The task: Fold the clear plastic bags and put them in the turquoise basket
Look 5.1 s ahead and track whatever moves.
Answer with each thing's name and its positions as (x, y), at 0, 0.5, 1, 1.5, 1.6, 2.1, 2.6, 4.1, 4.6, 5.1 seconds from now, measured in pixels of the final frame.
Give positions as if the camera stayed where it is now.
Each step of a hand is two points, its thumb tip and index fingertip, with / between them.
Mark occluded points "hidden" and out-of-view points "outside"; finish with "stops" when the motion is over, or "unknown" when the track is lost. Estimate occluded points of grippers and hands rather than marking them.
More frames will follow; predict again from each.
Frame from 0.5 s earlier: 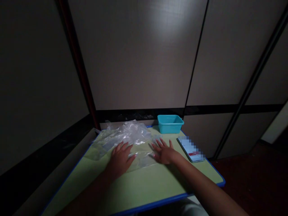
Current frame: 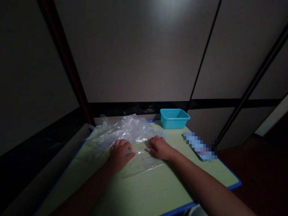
left hand: (134, 154)/(131, 151) (133, 156)/(132, 154) (130, 157)/(133, 156) (130, 158)/(133, 159) (130, 158)/(133, 159) (130, 161)/(133, 162) (132, 159)/(133, 155) (131, 162)/(131, 162) (131, 162)/(131, 162) (132, 163)/(133, 166)
right hand: (149, 151)/(150, 148) (151, 153)/(150, 150) (153, 151)/(150, 150) (154, 152)/(151, 150) (154, 152)/(151, 150) (155, 154)/(150, 150) (153, 156)/(150, 150) (155, 149)/(152, 147) (157, 154)/(156, 155) (156, 152)/(152, 151)

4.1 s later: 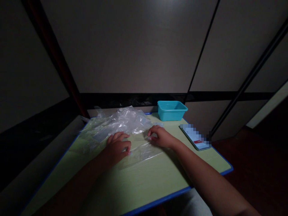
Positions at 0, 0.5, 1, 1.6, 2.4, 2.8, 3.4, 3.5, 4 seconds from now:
left hand: (128, 153)/(128, 153) (127, 153)/(128, 153) (129, 154)/(129, 157) (127, 154)/(128, 157) (131, 153)/(129, 155) (134, 149)/(135, 145) (130, 156)/(137, 148) (129, 156)/(136, 148) (129, 155)/(133, 141)
right hand: (151, 140)/(149, 138) (153, 145)/(153, 146) (153, 143)/(148, 142) (152, 146)/(144, 143) (152, 149)/(144, 145) (151, 151)/(144, 147) (152, 152)/(144, 146) (152, 152)/(144, 146) (138, 159)/(135, 139)

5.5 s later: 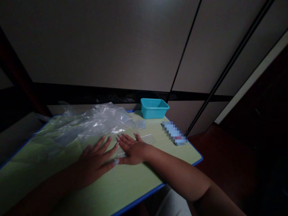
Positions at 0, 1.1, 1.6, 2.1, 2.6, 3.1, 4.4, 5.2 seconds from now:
clear plastic bag: (121, 150) (117, 154) (118, 154) (117, 155) (126, 150) (126, 149) (128, 148) (129, 148)
left hand: (113, 163)/(117, 148) (107, 164)/(100, 147) (119, 165)/(118, 145) (114, 158)/(115, 142) (111, 150)/(117, 140) (117, 155)/(123, 144) (122, 158)/(127, 151) (122, 162)/(128, 154)
right hand: (114, 164)/(116, 138) (114, 165)/(117, 139) (115, 165)/(117, 141) (115, 167)/(115, 140) (148, 135)/(149, 132) (144, 137)/(147, 134) stops

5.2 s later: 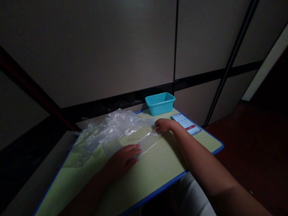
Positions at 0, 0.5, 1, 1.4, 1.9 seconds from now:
right hand: (156, 132)/(157, 130) (157, 130)/(161, 132) (157, 128)/(158, 130) (155, 125)/(157, 129) (154, 123)/(157, 126)

